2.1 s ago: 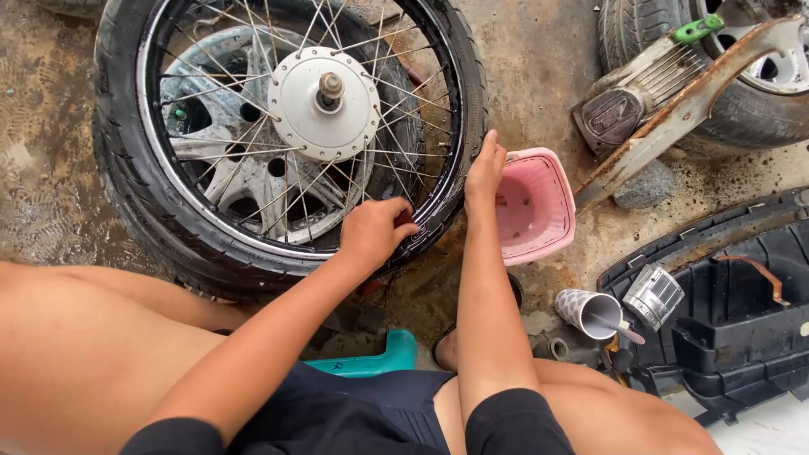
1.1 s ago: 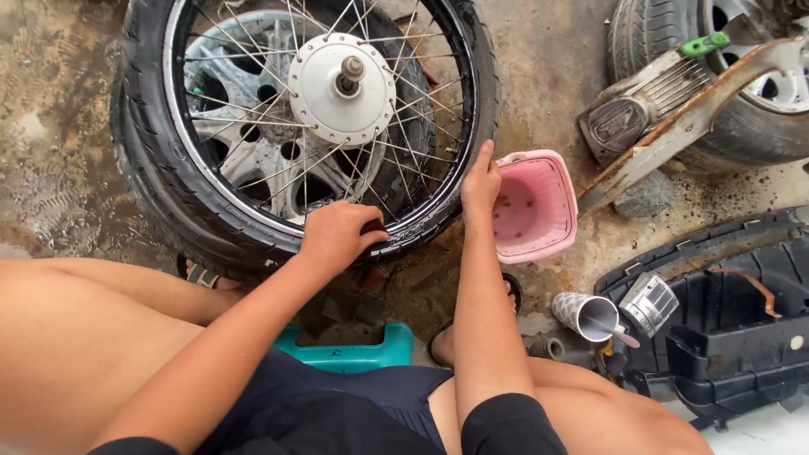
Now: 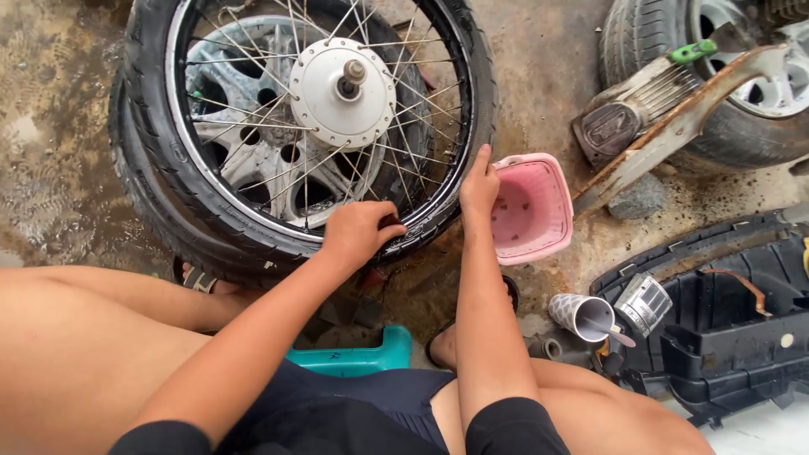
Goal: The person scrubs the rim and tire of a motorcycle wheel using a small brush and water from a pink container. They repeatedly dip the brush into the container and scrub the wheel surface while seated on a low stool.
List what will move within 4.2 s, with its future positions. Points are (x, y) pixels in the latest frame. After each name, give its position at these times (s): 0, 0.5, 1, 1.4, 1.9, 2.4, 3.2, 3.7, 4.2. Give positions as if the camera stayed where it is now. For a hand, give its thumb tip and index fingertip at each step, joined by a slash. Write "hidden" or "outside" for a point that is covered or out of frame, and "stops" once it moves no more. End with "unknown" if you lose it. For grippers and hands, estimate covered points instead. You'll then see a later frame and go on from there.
small dark red scrubbing pad: (389, 221) (385, 225) (369, 223) (374, 227) (356, 223) (396, 223) (393, 223) (407, 218) (422, 211)
left hand: (405, 228)/(394, 222) (398, 233)/(383, 226) (381, 228)/(380, 223) (383, 232)/(379, 230) (365, 227)/(364, 224) (406, 227)/(399, 224) (403, 228)/(394, 225) (413, 220)/(404, 221) (428, 218)/(416, 216)

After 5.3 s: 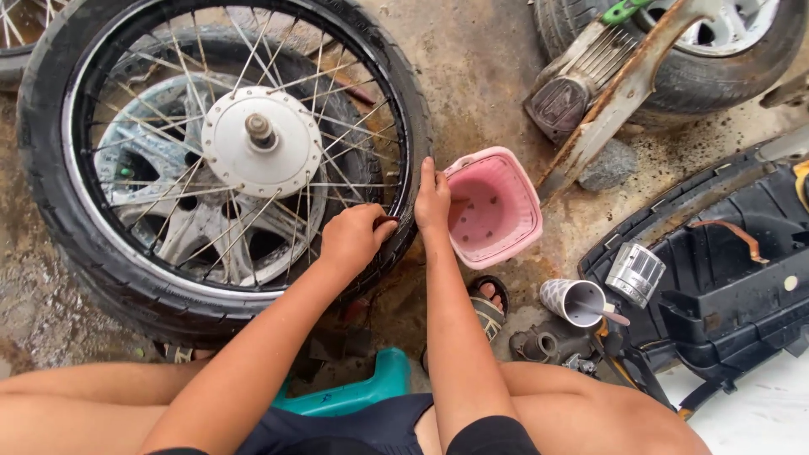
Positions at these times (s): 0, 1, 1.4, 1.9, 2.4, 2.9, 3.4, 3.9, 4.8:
small dark red scrubbing pad: (382, 221) (345, 259) (336, 264) (357, 252) (352, 256) (360, 251) (362, 250) (367, 250) (354, 256)
left hand: (392, 222)/(384, 224) (358, 262)/(349, 258) (347, 268)/(339, 264) (365, 257)/(356, 255) (362, 258)/(351, 257) (368, 252)/(360, 254) (366, 251)/(358, 253) (369, 251)/(360, 254) (362, 258)/(351, 258)

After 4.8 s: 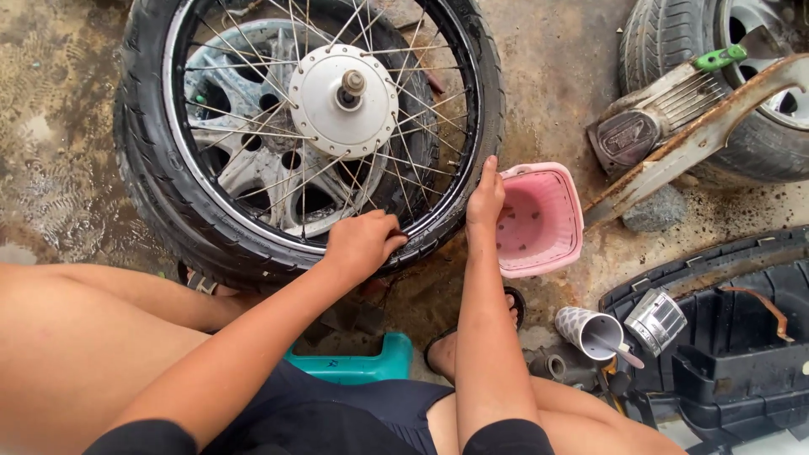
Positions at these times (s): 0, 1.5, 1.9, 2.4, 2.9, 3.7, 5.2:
small dark red scrubbing pad: (396, 234) (421, 217) (430, 209) (425, 215) (417, 222) (383, 222) (429, 232)
left hand: (403, 237)/(391, 235) (429, 221)/(418, 221) (435, 214)/(425, 213) (432, 221)/(420, 221) (422, 228)/(412, 223) (384, 227)/(388, 224) (373, 293)/(392, 238)
right hand: (491, 156)/(478, 168) (490, 155)/(475, 169) (491, 154)/(475, 170) (538, 186)/(508, 196) (483, 191)/(466, 207) (446, 230)/(439, 210) (429, 244)/(438, 218)

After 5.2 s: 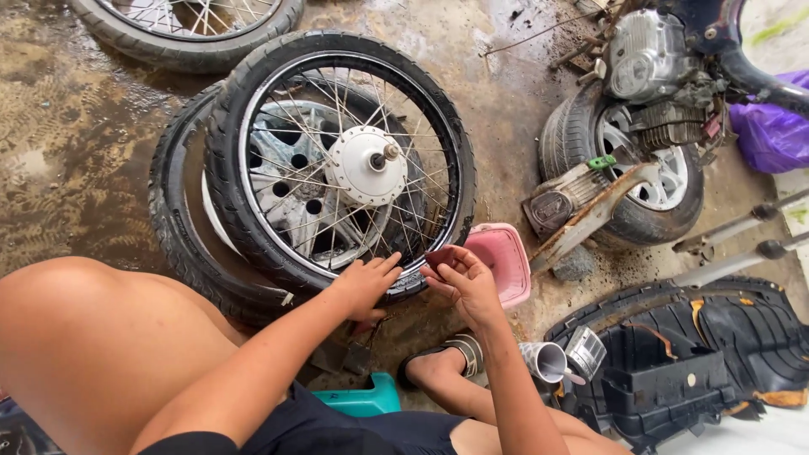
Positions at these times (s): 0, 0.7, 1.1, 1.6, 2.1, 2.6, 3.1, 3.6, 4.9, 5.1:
small dark red scrubbing pad: (439, 258) (439, 267) (427, 265) (412, 271) (412, 272) (413, 272) (423, 269) (426, 267) (411, 272) (418, 269)
right hand: (440, 266)/(445, 248) (436, 271)/(436, 263) (428, 272)/(425, 263) (417, 279)/(412, 274) (418, 281)/(411, 275) (417, 278)/(412, 274) (427, 272)/(422, 268) (429, 271)/(425, 267) (414, 280)/(409, 277) (420, 275)/(415, 273)

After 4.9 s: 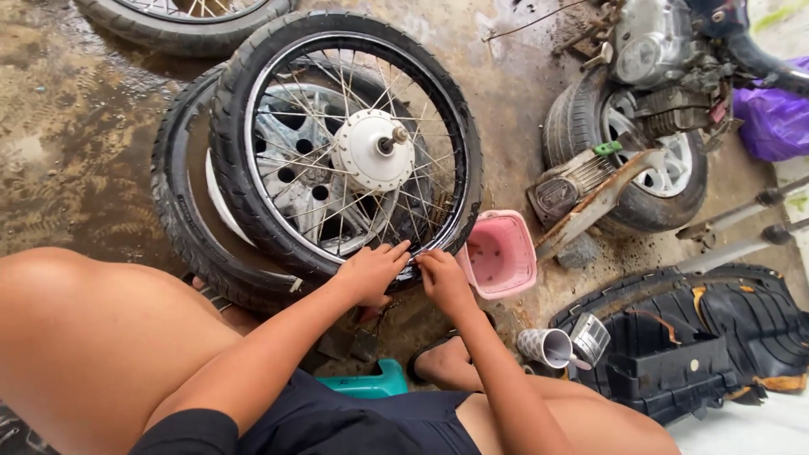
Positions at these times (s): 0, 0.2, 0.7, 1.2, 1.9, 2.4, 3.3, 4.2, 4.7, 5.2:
small dark red scrubbing pad: (417, 259) (424, 256) (416, 262) (434, 252) (451, 244) (445, 249) (431, 238) (417, 247) (428, 240) (413, 254)
left hand: (387, 299)/(407, 253) (386, 300)/(405, 255) (385, 300)/(406, 256) (386, 302)/(403, 259) (387, 300)/(404, 257) (386, 303)/(405, 256) (385, 303)/(403, 257) (420, 254)/(421, 245) (431, 245)/(434, 238) (417, 259)/(419, 254)
right hand: (420, 267)/(415, 264) (427, 262)/(421, 260) (418, 269)/(413, 266) (439, 258)/(433, 247) (453, 252)/(460, 239) (434, 250)/(441, 240) (422, 240)/(427, 237) (472, 223)/(473, 222) (455, 209)/(465, 216) (457, 209)/(466, 216)

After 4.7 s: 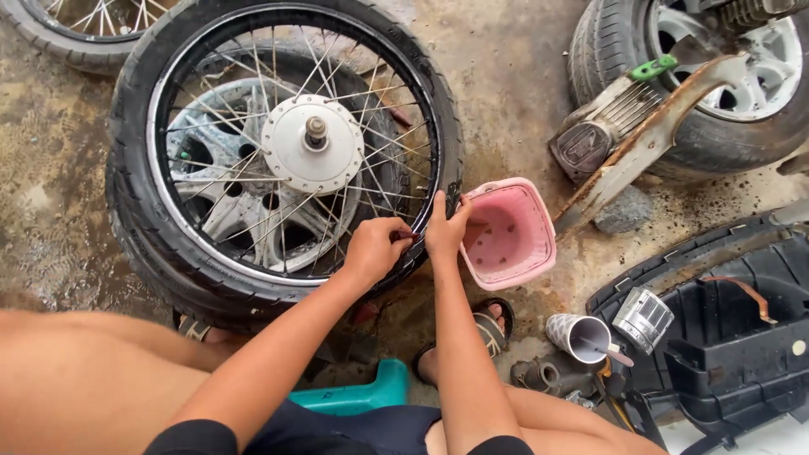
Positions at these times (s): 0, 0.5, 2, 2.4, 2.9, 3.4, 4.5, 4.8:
small dark red scrubbing pad: (403, 235) (382, 256) (381, 251) (390, 245) (374, 262) (364, 266) (363, 264) (401, 245)
left hand: (407, 241)/(410, 232) (386, 262)/(389, 255) (385, 258)/(387, 254) (391, 253)/(396, 246) (372, 266)/(381, 254) (375, 264)/(381, 259) (377, 268)/(371, 266) (404, 247)/(394, 247)
right hand: (441, 191)/(461, 194) (442, 190)/(461, 194) (484, 206)/(470, 220) (415, 197)/(402, 227) (444, 190)/(417, 208) (444, 189)/(417, 206) (452, 190)/(419, 206) (456, 190)/(422, 204)

